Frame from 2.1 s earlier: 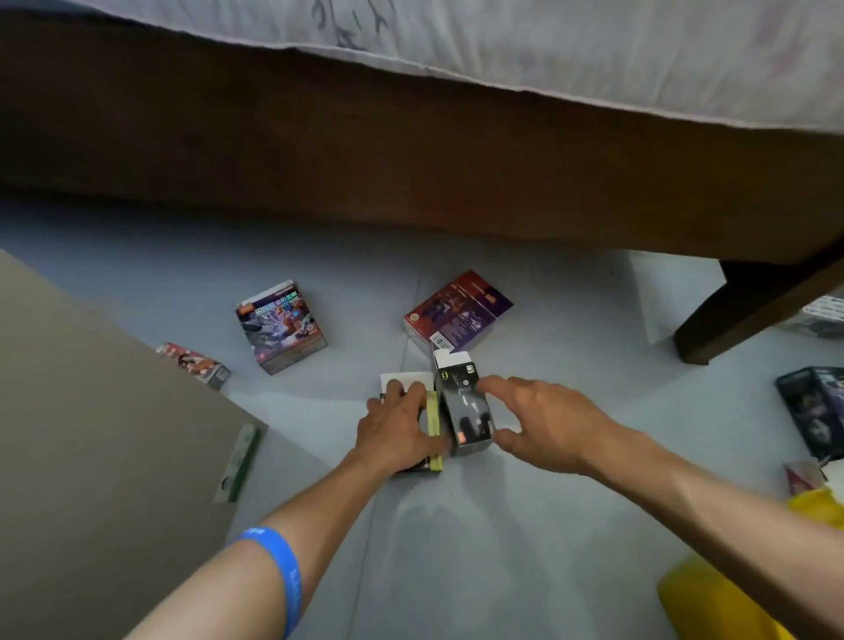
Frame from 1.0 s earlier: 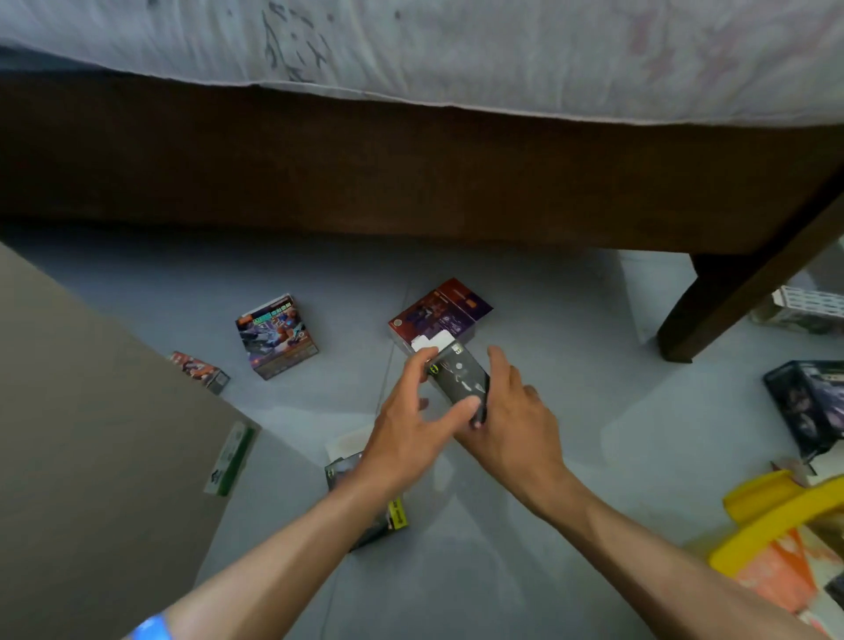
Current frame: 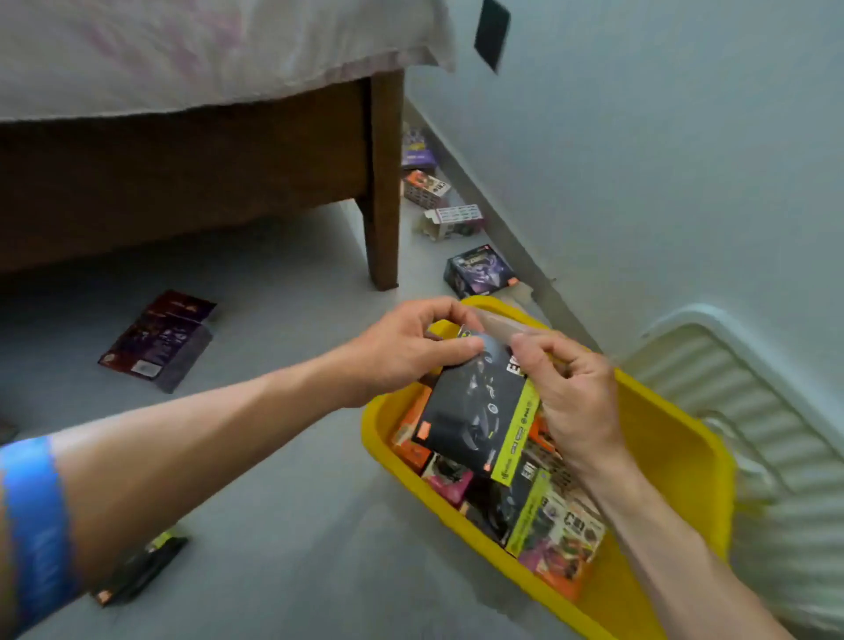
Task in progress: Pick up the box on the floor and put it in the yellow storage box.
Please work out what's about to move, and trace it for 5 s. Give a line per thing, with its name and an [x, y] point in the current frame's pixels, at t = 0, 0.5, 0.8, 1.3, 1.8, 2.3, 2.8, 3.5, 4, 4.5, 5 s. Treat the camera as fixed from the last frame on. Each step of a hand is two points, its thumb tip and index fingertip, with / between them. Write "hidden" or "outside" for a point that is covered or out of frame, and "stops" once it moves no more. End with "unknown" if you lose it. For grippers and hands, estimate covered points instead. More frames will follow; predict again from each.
black box with lime stripe: [477, 406] [593, 531] [570, 552] hidden hidden hidden hidden hidden [613, 513] stops
black box with lime stripe: [142, 565] [142, 565] [142, 565] [142, 565] [146, 529] [238, 473] [211, 504] [310, 366] [613, 451] [567, 437] [567, 437]
black box with lime stripe: [509, 501] [526, 503] [524, 501] [503, 497] stops
left hand: [477, 342]/[477, 328] [526, 515]/[533, 502] [514, 509]/[518, 506] [296, 385]/[306, 385] [167, 513]/[108, 520] [225, 437]/[213, 434] [202, 511]/[147, 512] [344, 324]/[339, 300] [454, 400]/[461, 383] [442, 350]/[448, 338] [220, 314]/[213, 294]
right hand: [513, 339]/[518, 358] [598, 500]/[619, 493] [581, 513]/[588, 500] [333, 395]/[336, 396] [234, 495]/[237, 495] [212, 442]/[220, 393] [266, 498]/[201, 452] [301, 363]/[329, 300] [630, 443]/[665, 462] [537, 336]/[542, 348] [306, 303]/[304, 289]

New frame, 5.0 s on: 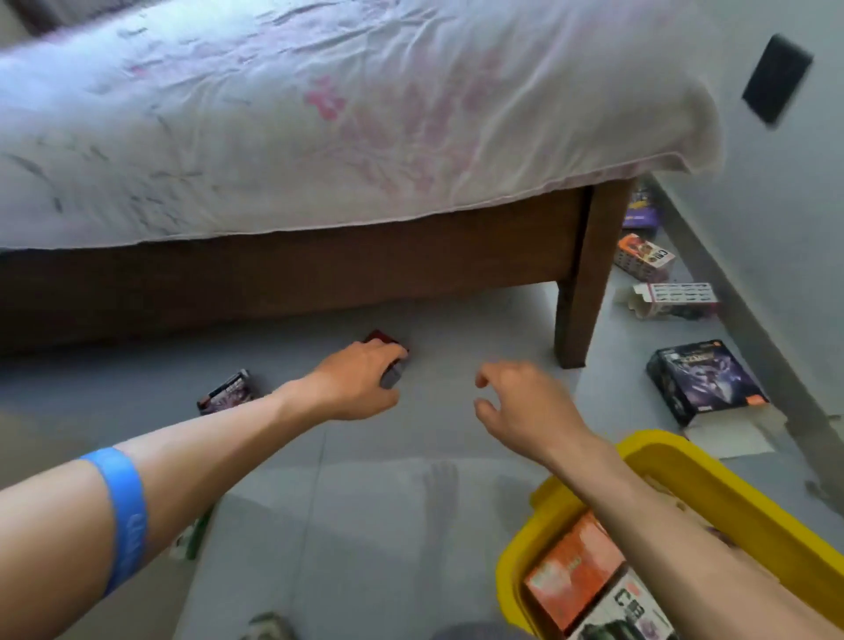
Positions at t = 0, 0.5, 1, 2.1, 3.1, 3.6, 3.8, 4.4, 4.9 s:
purple Transformers box: [227, 393] [227, 393] [227, 393] [317, 398] outside [641, 560] [627, 580] [624, 612] [625, 604]
small orange and blue toy box: [163, 453] [163, 453] [161, 448] [356, 444] stops
small light blue toy box: [729, 549] [729, 549] [729, 549] [729, 549] [729, 549] [729, 549] [729, 549] [692, 527] [701, 564]
left hand: [402, 389]/[401, 363] [245, 420]/[228, 397] [228, 405]/[211, 422] [292, 399]/[291, 395] outside [682, 485]/[683, 488] [681, 595]/[721, 544] [571, 624]/[716, 593] [578, 610]/[711, 586]
right hand: [476, 394]/[477, 377] [332, 410]/[329, 394] [260, 420]/[261, 408] [303, 398]/[298, 350] outside outside/[714, 531] [637, 630]/[679, 525] [724, 581]/[717, 538] [746, 574]/[730, 563]

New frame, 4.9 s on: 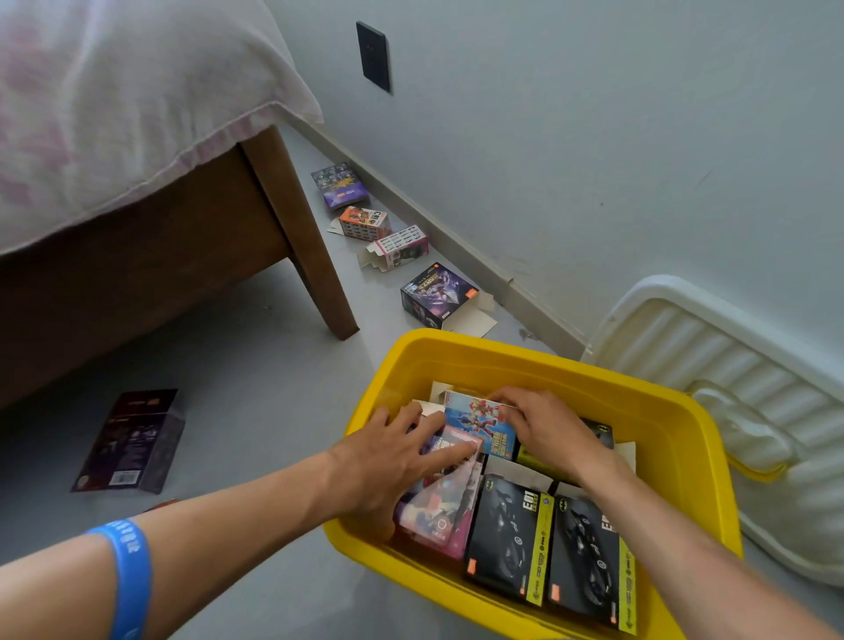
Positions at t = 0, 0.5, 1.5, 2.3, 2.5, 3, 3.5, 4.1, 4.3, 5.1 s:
purple Transformers box: [439, 488] [460, 407] [443, 420] stops
purple Transformers box: [131, 441] [131, 441] [127, 430] [293, 342] [419, 356] [591, 466] [518, 433] [501, 449] stops
small orange and blue toy box: [152, 545] [152, 545] [152, 545] [152, 545] [152, 545] [152, 545] [152, 545] [152, 545] [144, 537] [387, 425]
small light blue toy box: [479, 422] [506, 421] hidden hidden hidden hidden hidden hidden hidden hidden
left hand: [415, 521]/[477, 430] [455, 447]/[478, 373] [144, 478]/[100, 436] [229, 323]/[245, 294] [393, 316]/[384, 280] [566, 477]/[576, 399] [471, 471]/[493, 427] [216, 438]/[225, 419] [137, 562]/[152, 496] [390, 399]/[401, 398]
right hand: [502, 409]/[493, 409] [529, 415]/[519, 414] [191, 487]/[189, 478] [276, 300]/[317, 254] [406, 312]/[443, 279] [592, 408]/[618, 414] [540, 385]/[532, 388] [257, 458]/[275, 451] [242, 502]/[252, 490] [390, 428]/[408, 394]

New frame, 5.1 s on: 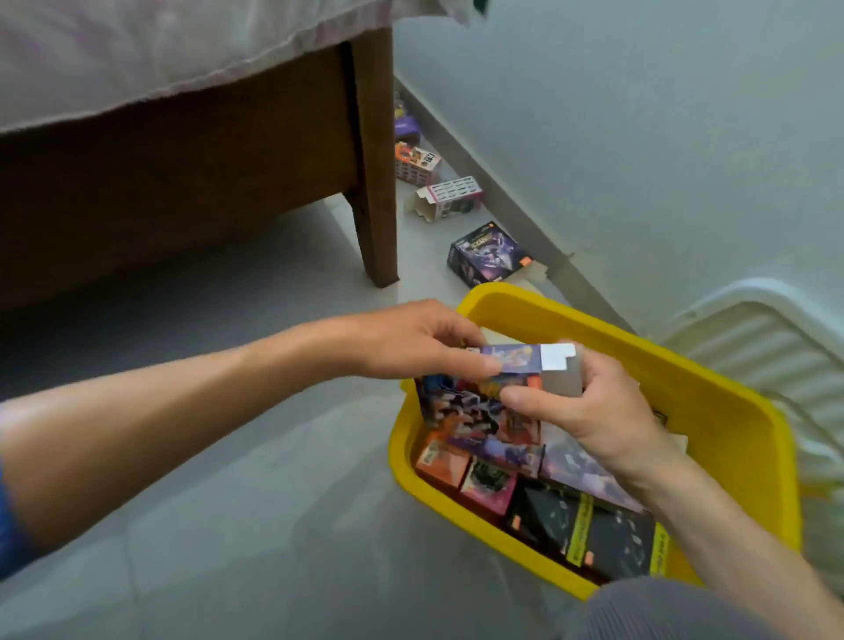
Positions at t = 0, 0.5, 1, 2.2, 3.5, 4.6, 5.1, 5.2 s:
small orange and blue toy box: [485, 396] [522, 502] [496, 485] [137, 487] stops
pink and white toy box: [518, 335] [518, 335] [518, 335] [518, 335] [356, 341] [316, 424] stops
yellow storage box: [596, 449] [596, 449] [596, 449] [237, 384] [196, 392] stops
left hand: [504, 370]/[498, 368] [499, 479]/[511, 427] [468, 455]/[514, 419] [261, 372]/[257, 370] [292, 349]/[305, 338] [258, 402]/[280, 341] [241, 433]/[257, 420] [233, 443]/[249, 434]
right hand: [500, 402]/[513, 367] [551, 499]/[557, 491] [529, 451]/[535, 465] [359, 451]/[359, 449] [331, 383]/[323, 300] [287, 439]/[268, 405] [281, 460]/[296, 427] [285, 437]/[308, 420]

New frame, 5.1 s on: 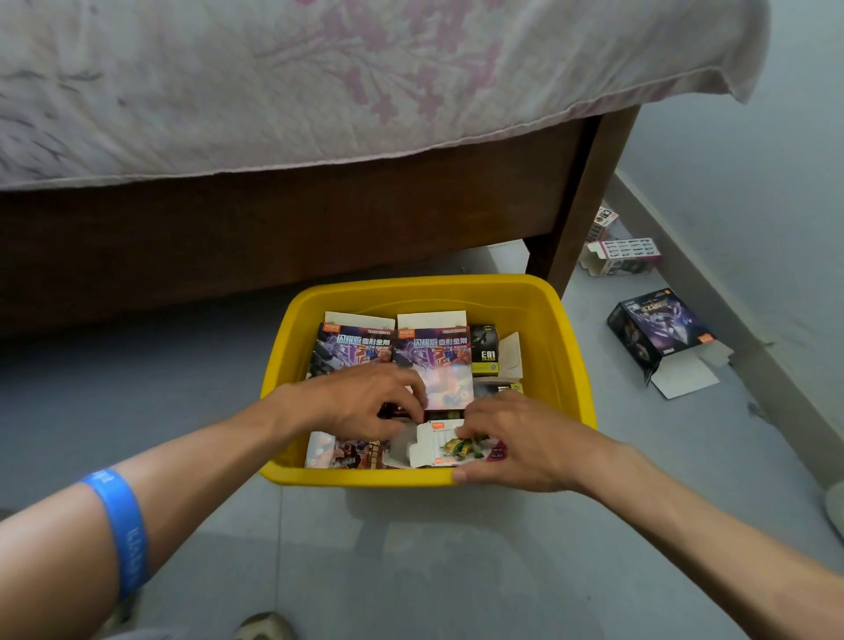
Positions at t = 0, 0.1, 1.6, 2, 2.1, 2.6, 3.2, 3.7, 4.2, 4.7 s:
purple Transformers box: [434, 366] [434, 366] [434, 366] [434, 366] [434, 366] [434, 366] [438, 341] [432, 361] stops
pink and white toy box: [456, 443] [451, 441] [531, 393] [521, 397] [513, 406] [511, 349] [509, 359] [521, 357] [525, 395] [449, 451]
left hand: [410, 428]/[420, 420] [402, 434]/[411, 431] [516, 348]/[519, 331] [518, 352]/[520, 338] [524, 369]/[524, 349] [471, 427]/[486, 354] [477, 391]/[481, 340] [525, 426]/[548, 362] [513, 448]/[546, 375] [401, 447]/[511, 448]
right hand: [451, 463]/[459, 438] [454, 444]/[472, 435] [512, 420]/[531, 354] [504, 400]/[506, 325] [500, 398]/[495, 337] [486, 335]/[515, 315] [496, 336]/[518, 330] [570, 385]/[585, 352] [576, 387]/[582, 357] [568, 377]/[579, 344]

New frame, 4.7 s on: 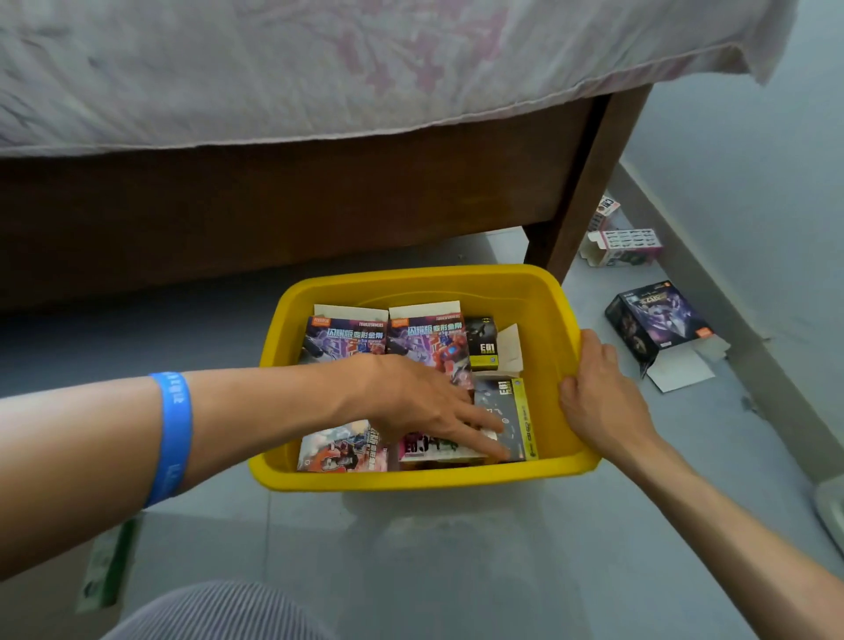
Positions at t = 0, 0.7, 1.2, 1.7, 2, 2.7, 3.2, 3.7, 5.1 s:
pink and white toy box: [442, 442] [329, 440] [353, 448] [439, 448] [413, 429] stops
dark purple Ultraman box: [658, 321] [658, 321] [658, 321] [658, 321] [658, 321] [677, 309] [653, 281] [688, 278] [538, 325]
yellow storage box: [425, 379] [430, 376] [424, 376] [422, 377] [391, 382] stops
left hand: [393, 436]/[505, 440] [273, 453]/[392, 432] [377, 457]/[427, 401] [480, 433]/[503, 420] [500, 389]/[510, 382] [614, 348]/[616, 330] [609, 324]/[611, 310] [665, 284]/[656, 180] [458, 347]/[465, 352]
right hand: [565, 368]/[577, 335] [568, 374]/[576, 341] [567, 372]/[574, 340] [564, 371]/[573, 336] [528, 367]/[538, 328] [636, 355]/[642, 327] [639, 308]/[642, 294] [739, 258]/[745, 259] [571, 272]/[597, 280]

